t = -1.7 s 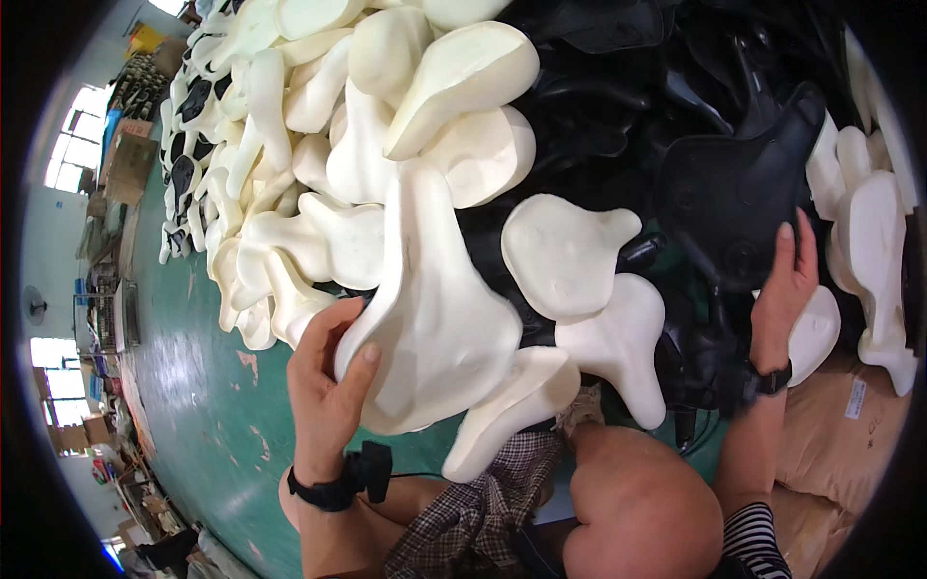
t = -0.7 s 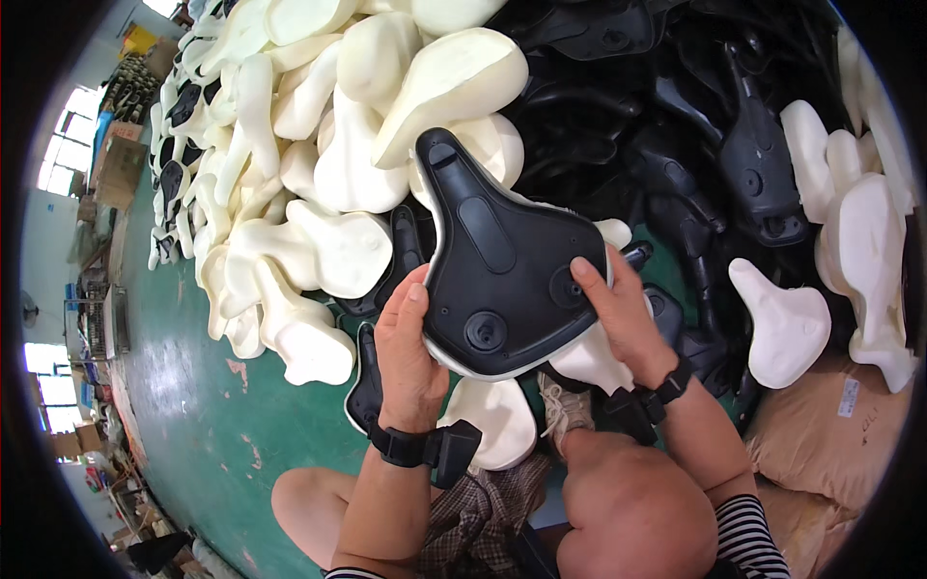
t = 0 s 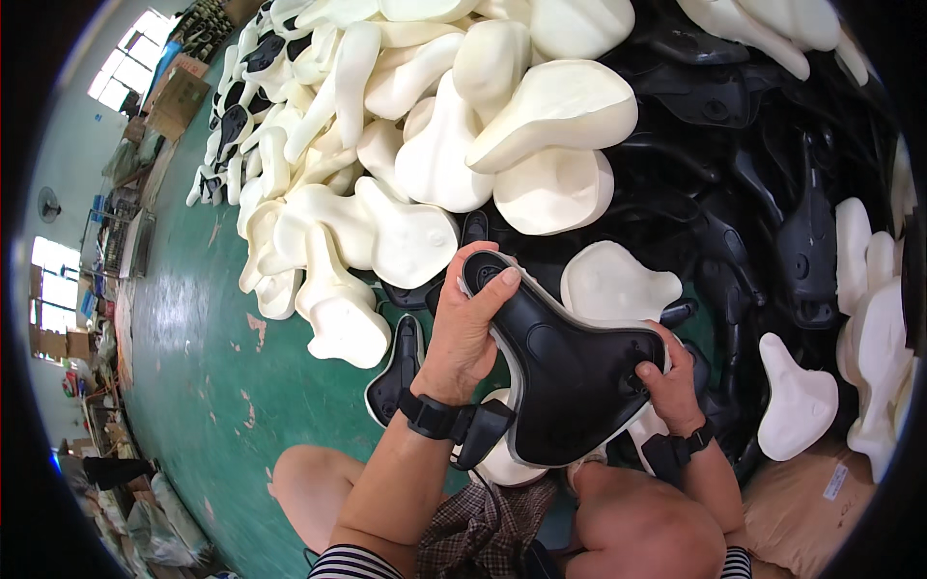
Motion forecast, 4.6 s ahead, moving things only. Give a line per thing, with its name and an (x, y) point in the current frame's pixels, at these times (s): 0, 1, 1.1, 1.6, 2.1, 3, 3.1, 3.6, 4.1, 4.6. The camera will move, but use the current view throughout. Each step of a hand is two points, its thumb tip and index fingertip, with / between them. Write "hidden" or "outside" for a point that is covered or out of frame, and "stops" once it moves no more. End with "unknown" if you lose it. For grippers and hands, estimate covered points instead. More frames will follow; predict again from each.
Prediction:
white foam saddle pad: (558, 369) (556, 353) (517, 364) (413, 395) (393, 389) stops
black plastic saddle shell: (565, 369) (555, 350) (515, 361) (407, 394) (389, 389) stops
white foam saddle pad: (500, 452) (500, 452) (500, 452) (500, 452) (505, 429) (617, 297) (618, 307) (623, 329) (583, 344) (581, 361)
black plastic saddle shell: hidden hidden hidden (554, 377) (560, 373) (634, 329) (625, 332) (607, 324) (587, 344) (583, 361)
left hand: (508, 271)/(494, 245) (501, 328)/(516, 321) (467, 333)/(483, 327) (432, 364)/(418, 353) (509, 468)/(469, 480) (537, 328)/(544, 308) (541, 318)/(555, 303) (531, 311)/(546, 297) (527, 281)/(521, 242) (527, 253)/(526, 230)
right hand: (635, 365)/(640, 324) (607, 337)/(616, 301) (583, 356)/(582, 330) (555, 410)/(547, 383) (571, 360)/(572, 351) (680, 318)/(674, 290) (666, 313)/(659, 291) (645, 312)/(648, 294) (638, 344)/(642, 317) (640, 360)/(638, 323)

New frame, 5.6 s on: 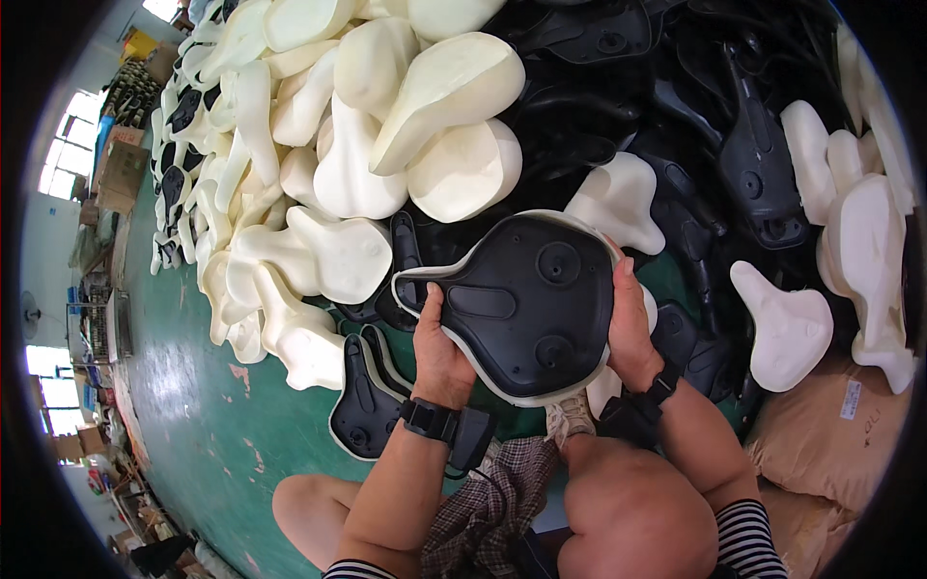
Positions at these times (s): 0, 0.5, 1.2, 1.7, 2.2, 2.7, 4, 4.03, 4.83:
white foam saddle pad: (519, 307) (515, 310) (402, 386) (362, 403) stops
black plastic saddle shell: (521, 307) (518, 313) (398, 382) (361, 403) stops
white foam saddle pad: (623, 347) (623, 347) (623, 347) (623, 347) (605, 307) (537, 341) (560, 324) (562, 322) (534, 368)
black plastic saddle shell: hidden hidden (682, 351) (682, 351) (670, 335) (624, 311) (572, 321) (573, 319) (533, 368)
left hand: (434, 283)/(471, 274) (436, 282)/(459, 276) (342, 341)/(365, 341) (423, 317)/(413, 301) (554, 355)/(528, 291) (503, 382)/(490, 342) (506, 316)/(523, 305) (507, 316)/(524, 305) (478, 283)/(469, 261)
right hand: (627, 257)/(586, 237) (618, 265)/(588, 242) (608, 314)/(590, 317) (703, 339)/(709, 335) (673, 348)/(671, 336) (647, 319)/(664, 298) (603, 304)/(598, 287) (602, 303)/(599, 286) (595, 355)/(591, 328)

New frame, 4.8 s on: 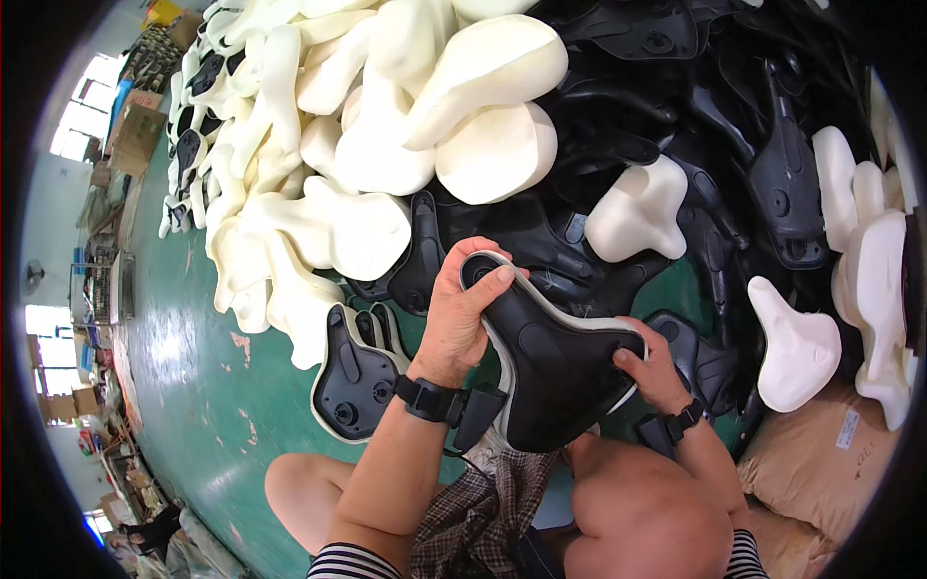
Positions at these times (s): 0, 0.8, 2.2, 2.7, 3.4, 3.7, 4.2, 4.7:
white foam saddle pad: (555, 362) (550, 329) (531, 405) stops
black plastic saddle shell: (558, 362) (556, 329) (529, 404) stops
white foam saddle pad: (639, 211) (639, 211) (653, 313) (567, 296) (523, 316) (536, 324) (559, 296) (557, 270)
black plastic saddle shell: (684, 355) (684, 355) (684, 355) (684, 355) (668, 359) (679, 348) (623, 324) (627, 315)
left hand: (504, 268)/(495, 244) (479, 282)/(479, 266) (613, 308)/(596, 273) (515, 336)/(506, 291) (481, 322)/(478, 309) (497, 318)/(504, 308) (534, 309)/(548, 302) (513, 290)/(536, 285)
right hand: (611, 354)/(609, 326) (606, 324)/(603, 298) (683, 354)/(697, 341) (687, 382)/(683, 377) (688, 330)/(690, 342) (705, 326)/(701, 305) (629, 290)/(617, 272) (652, 299)/(672, 260)

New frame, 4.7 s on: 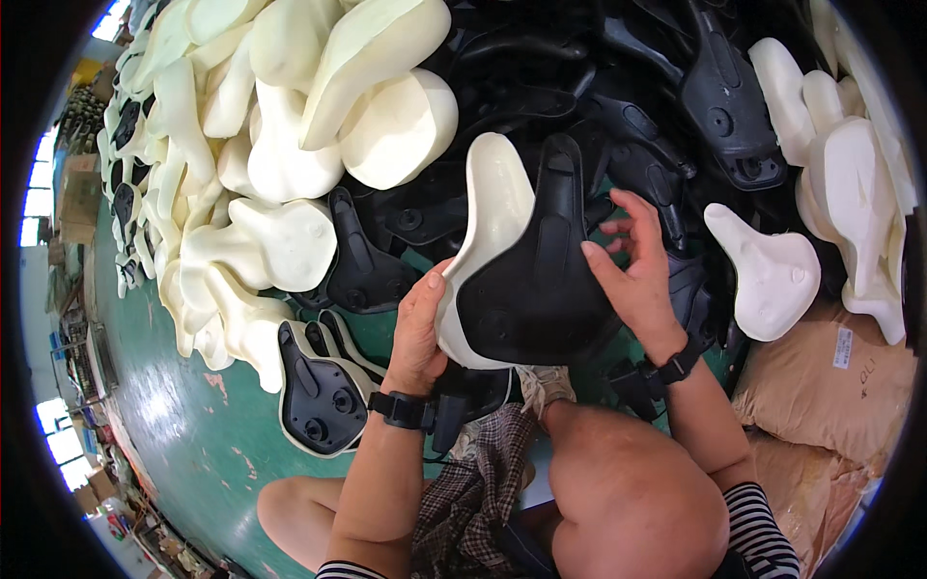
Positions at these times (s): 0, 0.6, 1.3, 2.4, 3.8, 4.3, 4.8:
white foam saddle pad: (485, 239) (518, 265) (519, 273) (503, 329) (482, 293) (463, 379) (463, 379)
black plastic saddle shell: (539, 282) (528, 264) (521, 272) (497, 331) (485, 293) (463, 379) (463, 379)
left hand: (437, 271)/(465, 260) (441, 261)/(473, 248) (442, 269)/(472, 260) (448, 269)/(428, 212) (412, 291)/(443, 280) (419, 330)/(402, 315) (427, 166)/(409, 152)
right hand: (592, 250)/(607, 204) (587, 237)/(585, 228) (572, 258)/(579, 237) (565, 311)/(567, 272) (560, 260)/(537, 239) (564, 278)/(574, 262) (580, 280)/(572, 252)

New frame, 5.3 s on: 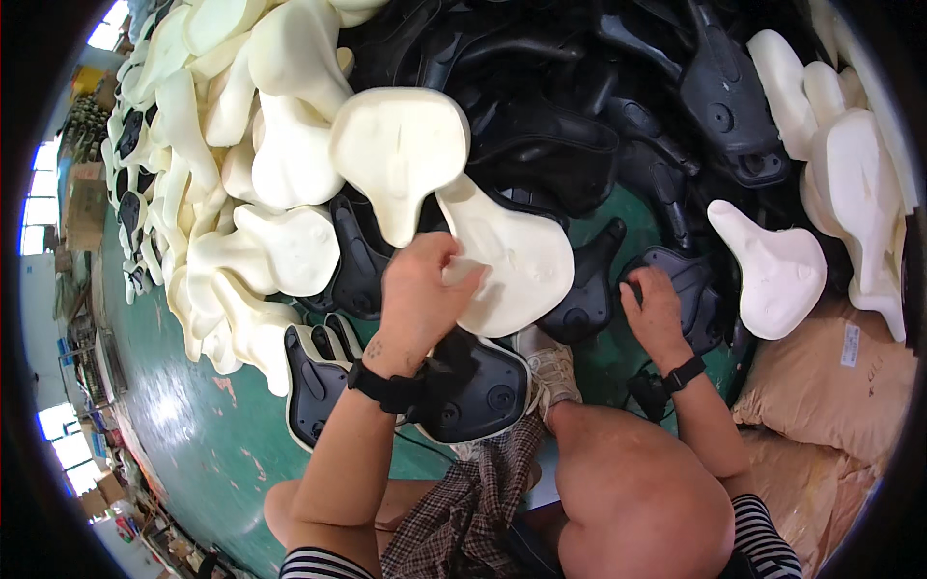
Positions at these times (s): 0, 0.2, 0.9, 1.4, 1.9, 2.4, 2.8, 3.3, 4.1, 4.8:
white foam saddle pad: (510, 263) (515, 260) (512, 312) (482, 245) (510, 277) (473, 335) (466, 341) (488, 328) (488, 415) (488, 415)
black plastic saddle shell: (678, 292) (678, 292) (634, 263) (528, 265) (512, 274) (472, 336) (468, 340) (492, 327) (489, 415) (489, 415)
white foam saddle pad: (400, 149) (400, 149) (400, 149) (400, 149) (400, 149) (400, 149) (400, 149) (400, 149) (400, 149) (421, 163)
black plastic saddle shell: hidden hidden hidden hidden hidden hidden hidden hidden (570, 148) (660, 265)
left hand: (486, 278)/(458, 262) (459, 271)/(435, 260) (465, 314)/(477, 297) (450, 260)/(490, 253) (435, 265)/(436, 240) (408, 245)/(388, 216) (404, 248)/(380, 222) (431, 291)/(442, 277) (423, 203)/(440, 222) (446, 190)/(464, 213)
right hand: (625, 293)/(631, 277) (620, 310)/(628, 307) (719, 251)/(712, 231) (606, 237)/(599, 219) (591, 254)/(586, 233) (580, 295)/(572, 256) (573, 305)/(568, 255) (562, 307)/(564, 246) (654, 182)/(647, 172) (711, 206)/(718, 204)

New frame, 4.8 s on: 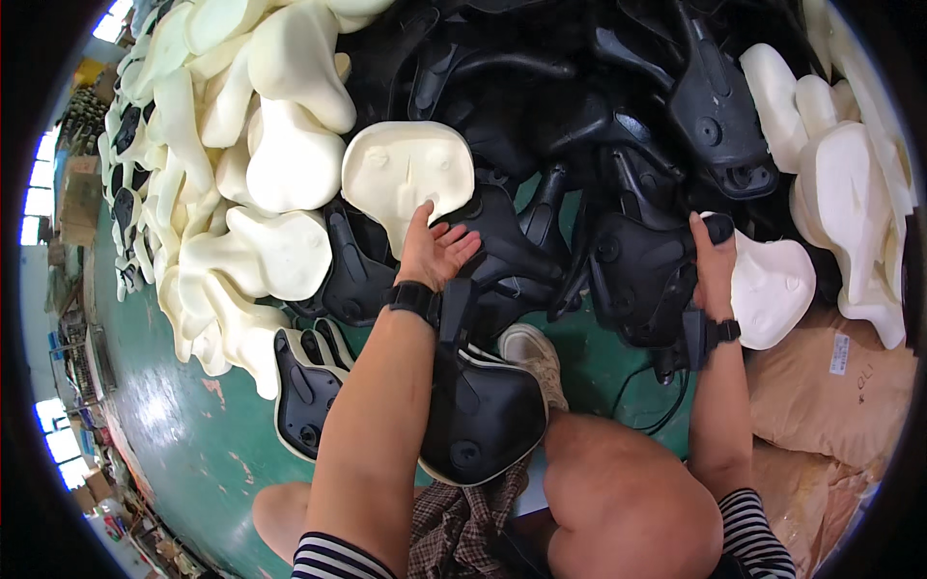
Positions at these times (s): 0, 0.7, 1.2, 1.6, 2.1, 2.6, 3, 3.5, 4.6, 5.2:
white foam saddle pad: (434, 411) (434, 411) (434, 411) (434, 411) (434, 411) (434, 411) (434, 411) (434, 411) (434, 411) (419, 383)
white foam saddle pad: (482, 415) (482, 415) (482, 415) (482, 415) (482, 415) (482, 415) (482, 415) (482, 415) (482, 415) (458, 403)
black plastic saddle shell: (482, 415) (482, 415) (482, 415) (482, 415) (482, 415) (482, 415) (482, 415) (482, 415) (482, 415) (509, 409)
white foam saddle pad: (408, 174) (418, 207) (440, 267) (490, 286) (482, 304) (460, 331) (461, 329) (451, 327) (468, 360) (473, 321)
black plastic saddle shell: (645, 275) (650, 256) (512, 289) (503, 281) (498, 299) (486, 324) (485, 324) (470, 324) hidden hidden
left hand: (433, 200)/(451, 223) (389, 266)/(389, 271) (437, 281)/(439, 279) (443, 279)/(441, 269) (412, 240)/(393, 202) (394, 244)/(365, 213) (393, 243)/(372, 215) (368, 245)/(353, 232) (416, 438)/(424, 438) (451, 416)/(438, 391)
right hand: (696, 217)/(704, 214) (699, 257)/(705, 235) (585, 244)/(573, 229) (565, 254)/(565, 228) (572, 277)/(561, 256) (559, 301)/(553, 265) (558, 300)/(550, 267) (550, 306)/(538, 255) (555, 357)/(531, 308) (542, 337)/(527, 290)

